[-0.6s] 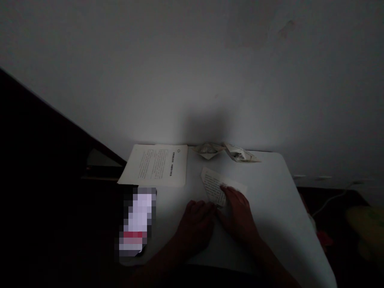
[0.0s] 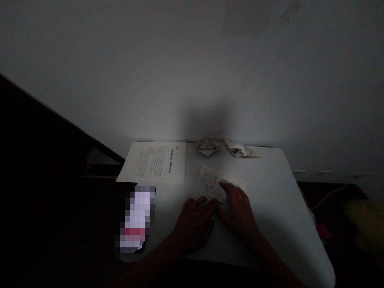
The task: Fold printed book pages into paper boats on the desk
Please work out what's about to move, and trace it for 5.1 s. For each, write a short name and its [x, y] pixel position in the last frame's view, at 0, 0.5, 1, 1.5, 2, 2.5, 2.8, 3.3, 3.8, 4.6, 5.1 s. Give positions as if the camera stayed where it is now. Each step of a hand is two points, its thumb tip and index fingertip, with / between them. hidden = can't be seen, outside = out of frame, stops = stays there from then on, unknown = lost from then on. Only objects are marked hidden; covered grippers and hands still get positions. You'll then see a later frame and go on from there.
left hand: [211, 222]/[218, 205] [213, 220]/[215, 201] [216, 223]/[217, 200] [207, 203]/[207, 186] [208, 194]/[206, 180] [218, 215]/[219, 193] [216, 207]/[216, 189] [211, 203]/[215, 189] [206, 196]/[208, 183] [202, 179]/[201, 170] [195, 171]/[198, 168]
right hand: [219, 205]/[221, 185] [218, 205]/[221, 185] [218, 204]/[221, 185] [217, 205]/[221, 185] [218, 205]/[221, 185] [218, 204]/[221, 184] [217, 205]/[221, 185] [218, 209]/[213, 197] [213, 202]/[214, 190] [215, 204]/[216, 192] [215, 204]/[217, 192]

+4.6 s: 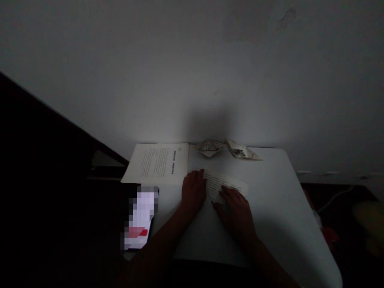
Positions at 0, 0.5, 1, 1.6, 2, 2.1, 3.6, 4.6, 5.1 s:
partly folded printed book page: [219, 185] [219, 186] [223, 190] [222, 200] [220, 201] stops
left hand: [204, 180]/[203, 170] [198, 172]/[200, 168] [213, 205]/[217, 197] [218, 206]/[218, 197] [217, 224]/[218, 208] [216, 223]/[217, 208] [204, 217]/[209, 208] [209, 204]/[204, 202] [208, 203]/[204, 200]
right hand: [217, 204]/[219, 192] [218, 204]/[219, 193] [226, 204]/[222, 197] [231, 225]/[226, 209] [229, 225]/[223, 206] [228, 225]/[222, 206] [239, 217]/[232, 214] [233, 205]/[235, 203] [221, 204]/[232, 200]

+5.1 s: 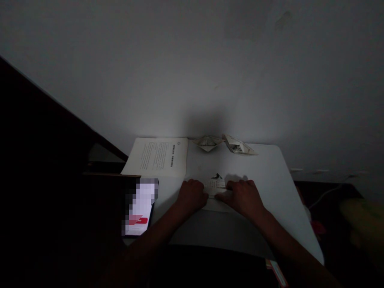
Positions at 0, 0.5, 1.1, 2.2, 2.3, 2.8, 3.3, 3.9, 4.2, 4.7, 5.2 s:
left hand: [206, 194]/[201, 192] [214, 197]/[202, 191] [193, 197]/[187, 187] [221, 201]/[213, 204] [221, 201]/[213, 204] [224, 207]/[217, 210] [221, 212]/[222, 198] [218, 211]/[216, 190] [215, 203]/[216, 186] [216, 193]/[216, 177] [216, 186]/[216, 174]
right hand: [217, 194]/[228, 191] [216, 193]/[226, 191] [217, 196]/[226, 190] [231, 196]/[239, 191] [235, 198]/[244, 191] [244, 199]/[243, 198] [228, 210]/[221, 197] [225, 208]/[221, 196] [223, 205]/[220, 195] [223, 201]/[219, 195] [223, 192]/[218, 186]

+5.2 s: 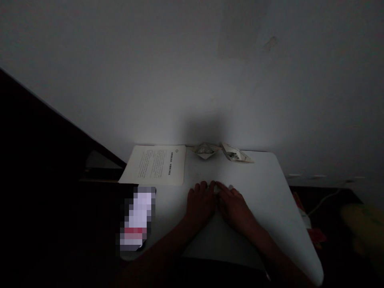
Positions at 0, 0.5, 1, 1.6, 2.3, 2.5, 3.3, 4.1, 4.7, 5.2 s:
partly folded printed book page: [216, 195] [218, 202] [221, 210] [223, 210] [212, 201] [217, 205] [214, 203] stops
left hand: [214, 195]/[214, 183] [212, 215]/[211, 202] [218, 229]/[214, 206] [208, 213]/[215, 207] [210, 209]/[208, 203] [206, 214]/[194, 187] [203, 223]/[208, 200] [210, 220]/[213, 204] [212, 214]/[212, 204] [199, 214]/[203, 205]
right hand: [221, 201]/[216, 196] [236, 205]/[235, 198] [239, 204]/[240, 197] [237, 208]/[236, 196] [232, 202]/[232, 199] [235, 197]/[234, 193] [225, 222]/[219, 198] [227, 220]/[221, 199] [228, 220]/[222, 203] [233, 214]/[227, 208]

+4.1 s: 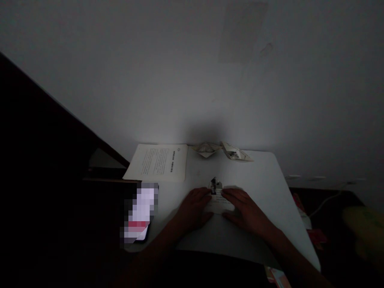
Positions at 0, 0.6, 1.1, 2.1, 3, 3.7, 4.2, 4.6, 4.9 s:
left hand: [211, 214]/[213, 199] [212, 208]/[213, 200] [200, 209]/[204, 200] [200, 195]/[196, 197] stops
right hand: [227, 215]/[221, 195] [228, 215]/[222, 199] [233, 210]/[227, 204] [230, 196]/[234, 199] [233, 196]/[237, 193] [206, 209]/[202, 200] [216, 206]/[215, 206] [232, 208]/[232, 209] [241, 211]/[239, 208]

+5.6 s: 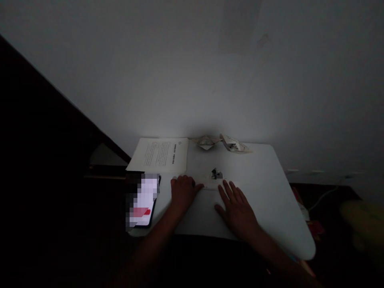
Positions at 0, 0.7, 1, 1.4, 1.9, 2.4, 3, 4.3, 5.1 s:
partly folded printed book page: [214, 181] [215, 182] [216, 182] [216, 182] [211, 183] [210, 182] [212, 181] [216, 180] [213, 171]
left hand: [202, 185]/[193, 187] [202, 192]/[204, 186] [217, 203]/[217, 187] [219, 205]/[217, 187] [219, 205]/[217, 189] [217, 206]/[218, 186] [218, 207]/[213, 183] [211, 190]/[211, 179] [203, 175]/[206, 170]
right hand: [216, 206]/[218, 187] [218, 205]/[216, 189] [222, 203]/[217, 187] [221, 200]/[221, 184] [215, 189]/[215, 175] [214, 179]/[212, 166] [215, 178]/[214, 165] [223, 172]/[219, 164] [238, 164]/[242, 156]

